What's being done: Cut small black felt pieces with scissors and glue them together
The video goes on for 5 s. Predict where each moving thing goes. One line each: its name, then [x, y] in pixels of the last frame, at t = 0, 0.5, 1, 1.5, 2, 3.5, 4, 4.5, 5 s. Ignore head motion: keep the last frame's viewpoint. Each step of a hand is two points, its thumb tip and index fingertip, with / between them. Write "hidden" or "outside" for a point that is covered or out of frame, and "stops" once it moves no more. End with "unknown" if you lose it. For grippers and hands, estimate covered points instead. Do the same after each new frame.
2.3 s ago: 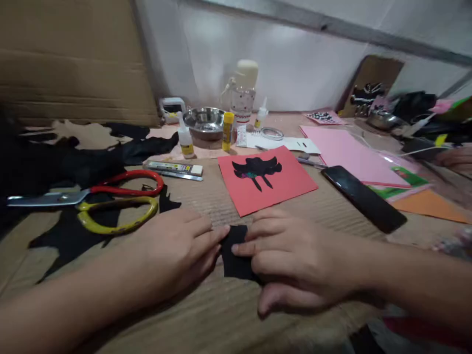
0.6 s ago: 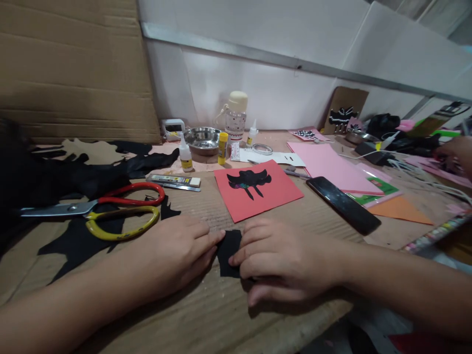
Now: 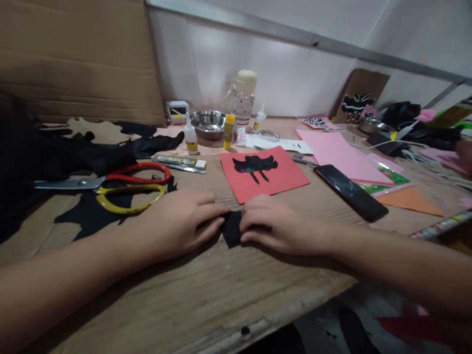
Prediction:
small black felt piece with pink patch: [233, 227] [236, 205] [225, 202] [223, 197] [226, 198] [222, 200] [224, 199] [225, 198] [229, 193]
left hand: [219, 219]/[230, 215] [236, 211]/[237, 204] [234, 210]/[225, 218] [225, 204]/[229, 212] [225, 209]/[223, 216] [228, 206]/[223, 209] [227, 204]/[226, 206] [225, 194]/[224, 208] [227, 201]/[219, 210]
right hand: [239, 237]/[241, 241] [241, 186]/[245, 196] [207, 206]/[218, 196] [212, 195]/[218, 194] [224, 188]/[226, 192] [218, 191]/[225, 198] [218, 193]/[225, 197] [227, 172]/[232, 195] [222, 181]/[227, 187]

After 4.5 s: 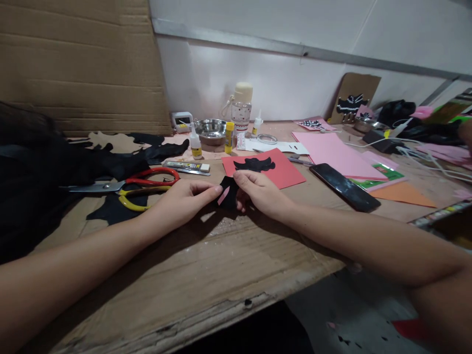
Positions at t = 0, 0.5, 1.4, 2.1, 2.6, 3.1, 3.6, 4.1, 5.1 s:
small black felt piece with pink patch: [228, 194] [231, 190] [229, 196] [230, 193] [227, 194] [227, 194] [227, 197] [240, 199] [266, 233]
large scissors with red and yellow handles: [124, 186] [124, 186] [124, 186] [124, 186] [124, 186] [124, 186] [124, 186] [124, 186] [190, 182]
left hand: [227, 190]/[227, 204] [229, 197]/[223, 205] [228, 197]/[226, 204] [228, 199]/[227, 204] [227, 198]/[225, 204] [229, 199]/[228, 203] [228, 199]/[226, 207] [240, 208]/[230, 214] [271, 254]/[246, 251]
right hand: [228, 171]/[234, 191] [225, 180]/[229, 185] [225, 176]/[232, 183] [220, 188]/[229, 187] [219, 193]/[226, 190] [223, 180]/[230, 183] [223, 182]/[230, 191] [211, 174]/[212, 166] [200, 186]/[194, 176]

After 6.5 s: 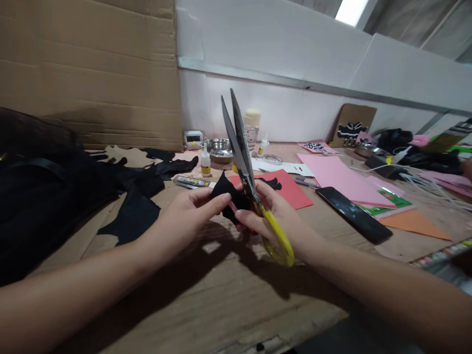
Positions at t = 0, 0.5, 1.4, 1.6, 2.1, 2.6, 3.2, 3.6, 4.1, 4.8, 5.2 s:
small black felt piece with pink patch: [230, 198] [234, 198] [191, 133] [200, 146] [203, 147] [204, 148] [203, 146] [203, 144] [206, 149] [204, 146] [203, 145]
large scissors with red and yellow handles: [255, 197] [259, 194] [250, 203] [250, 206] [248, 207] stops
left hand: [237, 196]/[238, 203] [242, 204]/[242, 205] [203, 133]/[206, 143] [216, 147]/[220, 154] [221, 156]/[222, 163] [222, 156]/[223, 162] [218, 155]/[223, 161] [219, 156]/[222, 164] [220, 158]/[221, 165] [220, 157]/[222, 164] [221, 155]/[223, 161]
right hand: [229, 217]/[234, 195] [232, 209]/[236, 188] [242, 226]/[235, 206] [241, 228]/[234, 207] [237, 232]/[232, 208] stops

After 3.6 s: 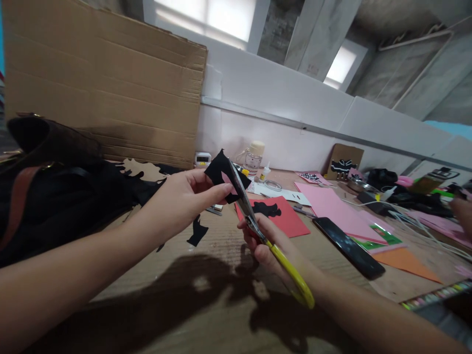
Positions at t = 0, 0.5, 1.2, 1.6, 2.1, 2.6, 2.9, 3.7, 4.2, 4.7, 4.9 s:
small black felt piece with pink patch: [226, 175] [227, 178] [227, 177] [227, 176] [227, 176] [231, 179] [227, 175] [234, 184] stops

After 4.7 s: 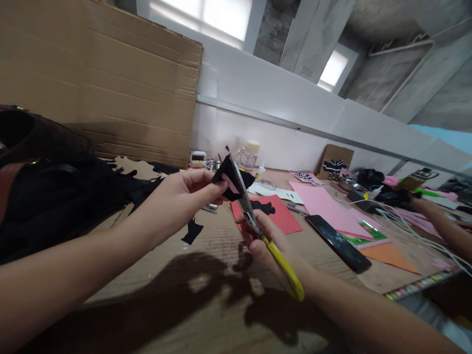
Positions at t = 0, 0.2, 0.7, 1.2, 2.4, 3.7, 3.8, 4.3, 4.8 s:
small black felt piece with pink patch: [232, 178] [231, 179] [229, 182] [228, 181] [228, 184] [223, 181] [223, 181] [224, 176] [221, 174]
left hand: [234, 182]/[235, 188] [234, 183]/[231, 189] [231, 188]/[226, 191] [229, 186]/[218, 194] [224, 186]/[219, 198] [233, 195]/[237, 191] [233, 195]/[237, 190] [235, 186]/[237, 189] [234, 184]/[235, 187]

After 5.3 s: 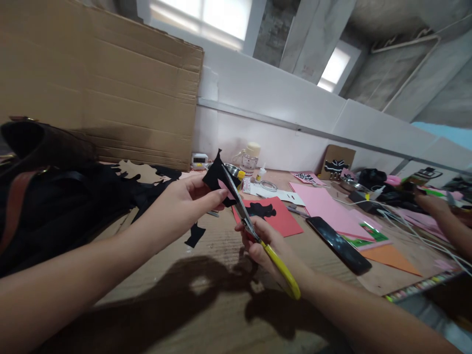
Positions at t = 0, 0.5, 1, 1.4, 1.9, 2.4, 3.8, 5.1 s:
left hand: [234, 190]/[237, 193] [233, 191]/[231, 190] [228, 181]/[227, 186] [223, 178]/[221, 184] [228, 186]/[225, 188] [229, 188]/[228, 188] [229, 186]/[228, 189] [228, 183]/[228, 186]
right hand: [244, 245]/[237, 233] [243, 248]/[237, 233] [245, 242]/[238, 230] [243, 246]/[236, 231] [244, 247]/[237, 232] [244, 250]/[236, 233] [243, 254]/[237, 235] [243, 255]/[238, 236]

